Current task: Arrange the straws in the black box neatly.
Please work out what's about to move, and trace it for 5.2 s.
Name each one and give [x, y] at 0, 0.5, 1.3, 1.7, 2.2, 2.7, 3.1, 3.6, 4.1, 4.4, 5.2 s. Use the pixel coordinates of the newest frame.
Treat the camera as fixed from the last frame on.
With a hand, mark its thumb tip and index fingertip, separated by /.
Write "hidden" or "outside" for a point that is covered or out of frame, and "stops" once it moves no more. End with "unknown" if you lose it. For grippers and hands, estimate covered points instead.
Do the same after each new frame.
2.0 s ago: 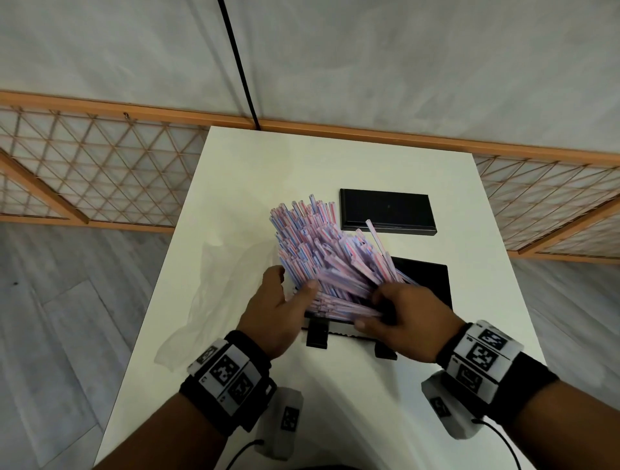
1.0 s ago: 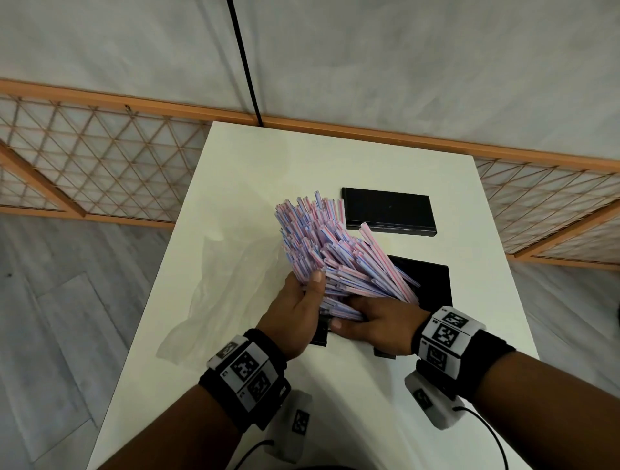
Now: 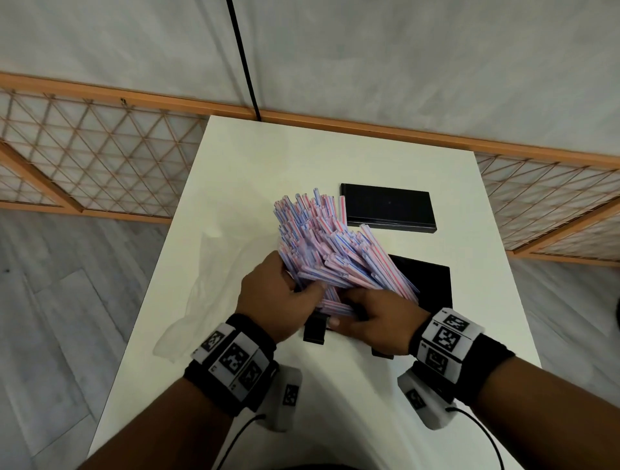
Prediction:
bundle of pink and blue striped straws: [334, 255] [336, 250] [335, 258] [336, 260] [338, 256] [334, 253] [334, 263] [332, 260] [339, 266] [344, 266] [326, 262]
left hand: [327, 275]/[307, 261] [322, 258]/[313, 268] [304, 248]/[308, 274] [307, 251]/[289, 270] [323, 251]/[310, 249] [299, 247]/[302, 258] [297, 250]/[289, 264] [311, 244]/[297, 243] [301, 234]/[299, 240] [297, 237]/[298, 242] [306, 237]/[304, 240]
right hand: [327, 319]/[333, 309] [327, 310]/[317, 286] [341, 313]/[351, 313] [364, 311]/[392, 330] [325, 315]/[331, 302] [324, 303]/[324, 284] [355, 320]/[379, 328] [375, 315]/[390, 310] [433, 284]/[443, 267] [413, 248]/[416, 258] [371, 287]/[360, 248]

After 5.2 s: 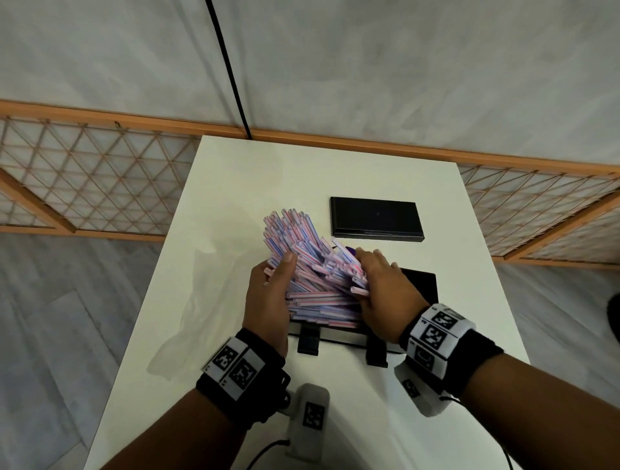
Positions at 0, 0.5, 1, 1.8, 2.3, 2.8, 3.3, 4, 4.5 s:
bundle of pink and blue striped straws: [316, 273] [315, 270] [312, 270] [313, 266] [317, 278] [324, 280] [349, 305] [321, 280] [324, 275]
left hand: [295, 249]/[294, 253] [280, 244]/[288, 240] [287, 223]/[294, 215] [304, 235]/[291, 218] [313, 320]/[300, 293] [295, 254]/[283, 261] [379, 203]/[371, 208] [284, 269]/[265, 310] [299, 259]/[286, 257]
right hand: [360, 296]/[349, 258] [330, 306]/[352, 260] [316, 318]/[341, 263] [305, 308]/[329, 247] [354, 324]/[373, 315] [349, 317]/[366, 308] [356, 262]/[354, 275] [347, 333]/[364, 326] [342, 323]/[347, 330]

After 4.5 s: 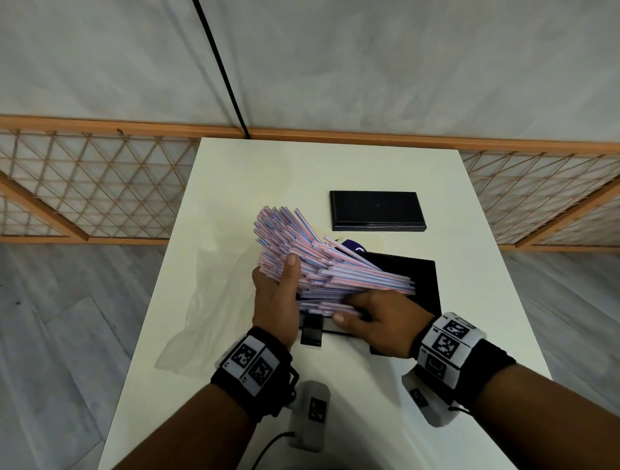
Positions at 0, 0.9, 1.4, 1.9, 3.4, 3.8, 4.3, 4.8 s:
left hand: [293, 251]/[283, 251] [317, 261]/[293, 245] [307, 252]/[293, 242] [305, 261]/[298, 260] [303, 248]/[292, 242] [289, 247]/[293, 245] [314, 281]/[297, 270] [299, 251]/[287, 260]
right hand: [339, 312]/[347, 320] [372, 311]/[386, 311] [348, 316]/[356, 294] [336, 312]/[346, 301] [335, 296]/[362, 311] [337, 341]/[342, 318] [343, 336]/[350, 305] [326, 331]/[329, 300]

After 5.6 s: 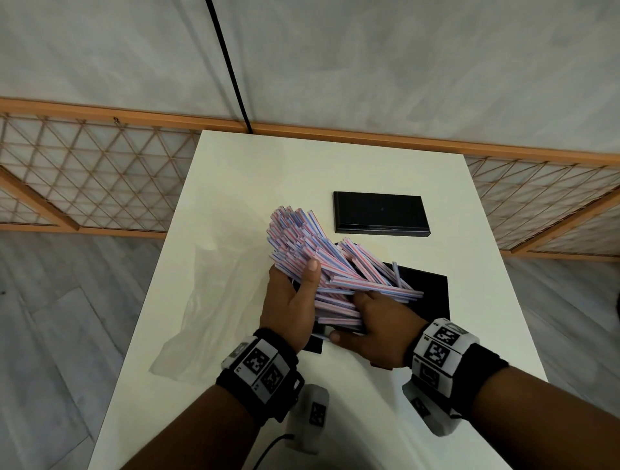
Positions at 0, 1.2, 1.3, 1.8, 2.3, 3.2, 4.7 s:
left hand: [315, 255]/[306, 243] [313, 271]/[302, 264] [314, 267]/[307, 269] [310, 254]/[280, 259] [289, 245]/[284, 248] [266, 249]/[284, 249] [302, 257]/[298, 257]
right hand: [331, 335]/[343, 298] [339, 349]/[331, 305] [332, 348]/[331, 307] [334, 316]/[347, 313] [323, 314]/[324, 300] [335, 317]/[349, 308] [379, 316]/[378, 309]

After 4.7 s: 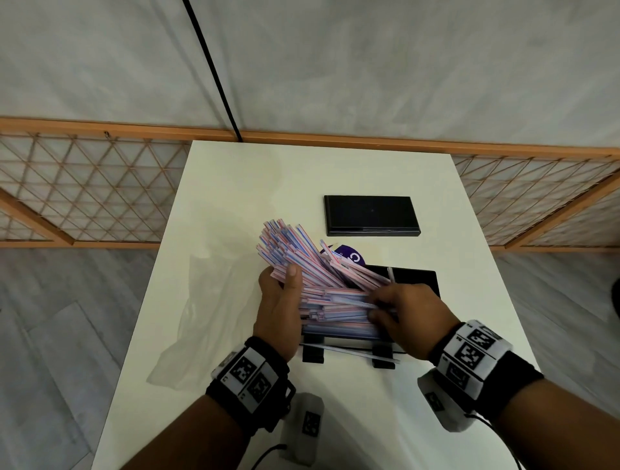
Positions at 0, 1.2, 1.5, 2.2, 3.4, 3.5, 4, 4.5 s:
bundle of pink and blue striped straws: [324, 283] [317, 273] [315, 274] [329, 280] [329, 285] [329, 286] [329, 286] [331, 293]
left hand: [291, 262]/[289, 261] [319, 274]/[310, 255] [304, 273]/[292, 270] [314, 258]/[315, 284] [292, 264]/[295, 270] [291, 265]/[294, 271] [291, 265]/[297, 276] [309, 263]/[297, 275]
right hand: [371, 316]/[369, 309] [314, 325]/[330, 309] [326, 322]/[343, 295] [366, 325]/[380, 310] [345, 363]/[347, 328] [346, 365]/[345, 328] [337, 362]/[340, 326] [361, 364]/[371, 308]

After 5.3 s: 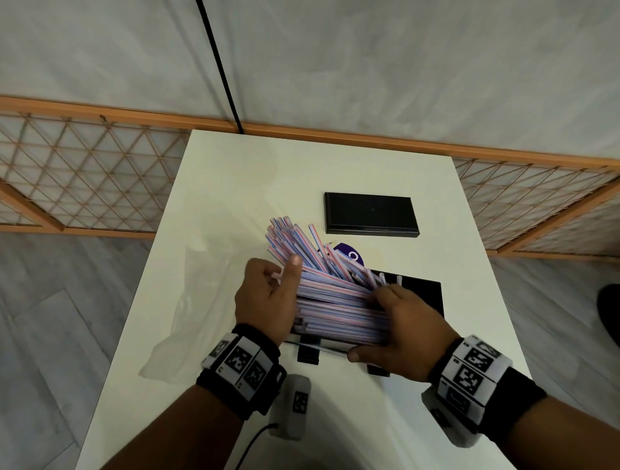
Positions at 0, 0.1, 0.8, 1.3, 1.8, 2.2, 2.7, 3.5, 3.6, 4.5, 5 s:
bundle of pink and blue striped straws: [330, 292] [329, 291] [323, 286] [317, 284] [322, 285] [323, 290] [335, 291] [331, 281] [325, 283] [320, 287] [317, 282]
left hand: [293, 255]/[284, 276] [299, 254]/[287, 277] [301, 262]/[294, 290] [290, 252]/[288, 262] [310, 259]/[314, 284] [291, 261]/[259, 259] [332, 253]/[310, 220] [323, 250]/[312, 241] [314, 253]/[298, 243] [281, 250]/[299, 257] [292, 248]/[298, 251]
right hand: [351, 357]/[362, 302] [345, 353]/[357, 299] [335, 309]/[344, 290] [330, 305]/[328, 296] [308, 302]/[316, 294] [313, 331]/[335, 302] [370, 301]/[392, 302] [361, 283]/[353, 277] [354, 292]/[349, 282] [327, 333]/[339, 296] [294, 334]/[314, 298]

